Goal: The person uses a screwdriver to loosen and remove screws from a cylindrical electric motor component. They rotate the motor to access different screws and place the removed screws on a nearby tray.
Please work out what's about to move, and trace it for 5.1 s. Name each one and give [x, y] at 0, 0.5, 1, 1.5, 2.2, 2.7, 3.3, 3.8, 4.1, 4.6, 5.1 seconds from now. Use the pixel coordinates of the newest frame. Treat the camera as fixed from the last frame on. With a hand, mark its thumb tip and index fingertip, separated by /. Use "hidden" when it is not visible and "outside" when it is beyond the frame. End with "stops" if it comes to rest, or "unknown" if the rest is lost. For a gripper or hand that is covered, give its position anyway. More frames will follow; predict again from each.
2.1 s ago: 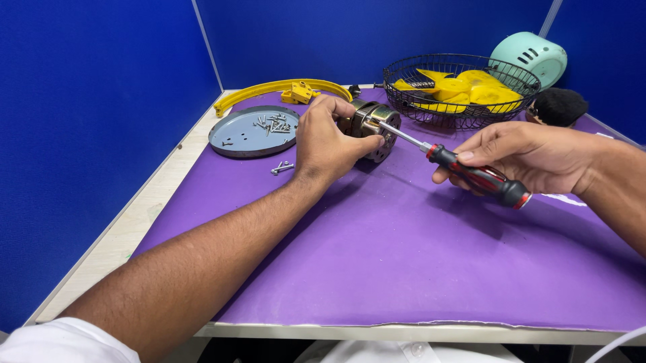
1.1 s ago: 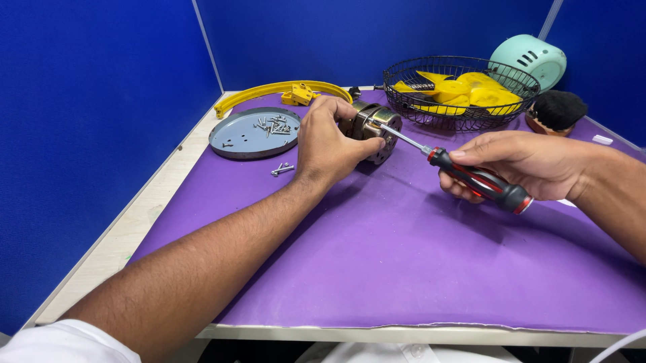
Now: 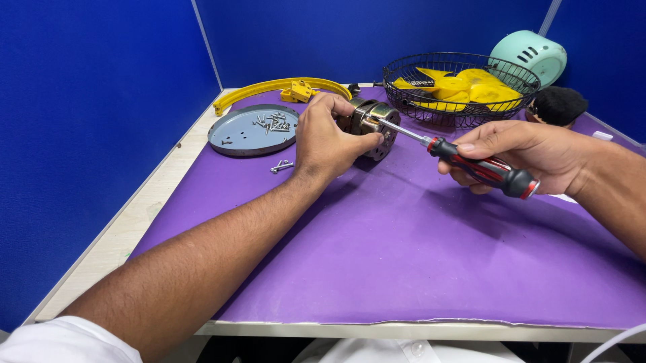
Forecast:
right hand: [462, 148]/[444, 172] [466, 142]/[442, 164] [465, 131]/[441, 158] [462, 136]/[441, 165] [460, 137]/[443, 162] [462, 137]/[441, 150] [467, 143]/[435, 161] [461, 138]/[442, 162] [466, 143]/[443, 161] [462, 136]/[439, 159] [456, 146]/[435, 162]

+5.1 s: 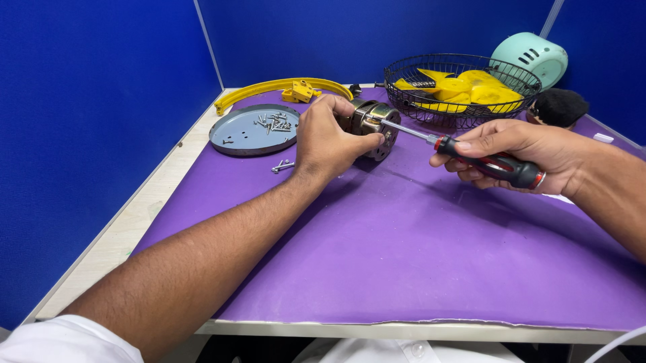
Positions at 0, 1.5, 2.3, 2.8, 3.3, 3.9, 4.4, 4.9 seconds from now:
right hand: [457, 146]/[436, 163] [469, 131]/[446, 151] [474, 132]/[450, 154] [475, 128]/[446, 160] [473, 140]/[451, 157] [469, 143]/[448, 156] [472, 139]/[450, 162] [460, 149]/[446, 168]

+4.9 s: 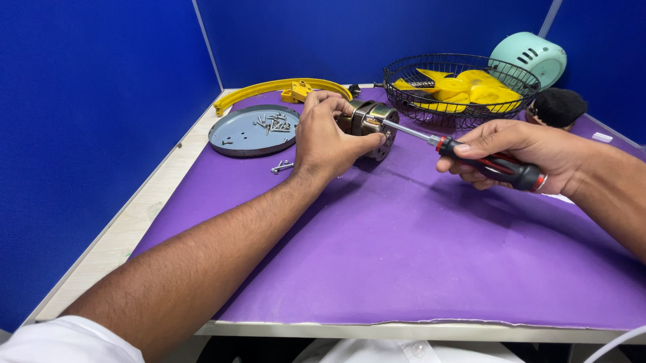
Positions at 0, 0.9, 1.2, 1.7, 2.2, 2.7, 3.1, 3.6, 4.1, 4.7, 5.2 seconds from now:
right hand: [459, 148]/[445, 168] [466, 137]/[450, 164] [461, 152]/[449, 163] [471, 141]/[452, 157] [463, 142]/[442, 163] [463, 143]/[439, 164] [479, 142]/[446, 159] [460, 146]/[444, 162] [464, 137]/[444, 166] [462, 138]/[444, 171] [463, 151]/[448, 156]

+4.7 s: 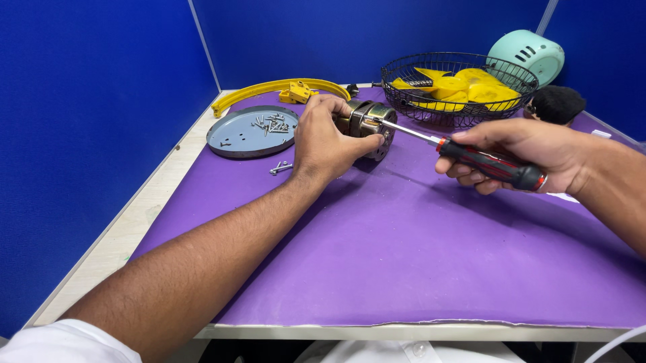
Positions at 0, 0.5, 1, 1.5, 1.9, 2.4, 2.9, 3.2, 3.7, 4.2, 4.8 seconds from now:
red and black screwdriver: [471, 157] [474, 154] [469, 164] [472, 160] [470, 165] [471, 158] [470, 163] [471, 164] [476, 152] [460, 127] [420, 112]
left hand: [374, 139]/[347, 123] [374, 139]/[347, 123] [375, 140]/[347, 123] [375, 140]/[347, 122] [375, 141]/[347, 124] [376, 140]/[347, 125] [375, 140]/[347, 125] [380, 140]/[343, 113] [387, 144]/[349, 115] [383, 146]/[350, 113] [357, 133]/[361, 110]
right hand: [459, 137]/[442, 170] [461, 151]/[447, 156] [464, 141]/[446, 168] [455, 153]/[447, 173] [464, 148]/[450, 162] [458, 141]/[440, 168] [444, 165]/[436, 156] [447, 164]/[435, 164] [458, 154]/[446, 150] [424, 141]/[421, 134] [388, 132]/[391, 117]

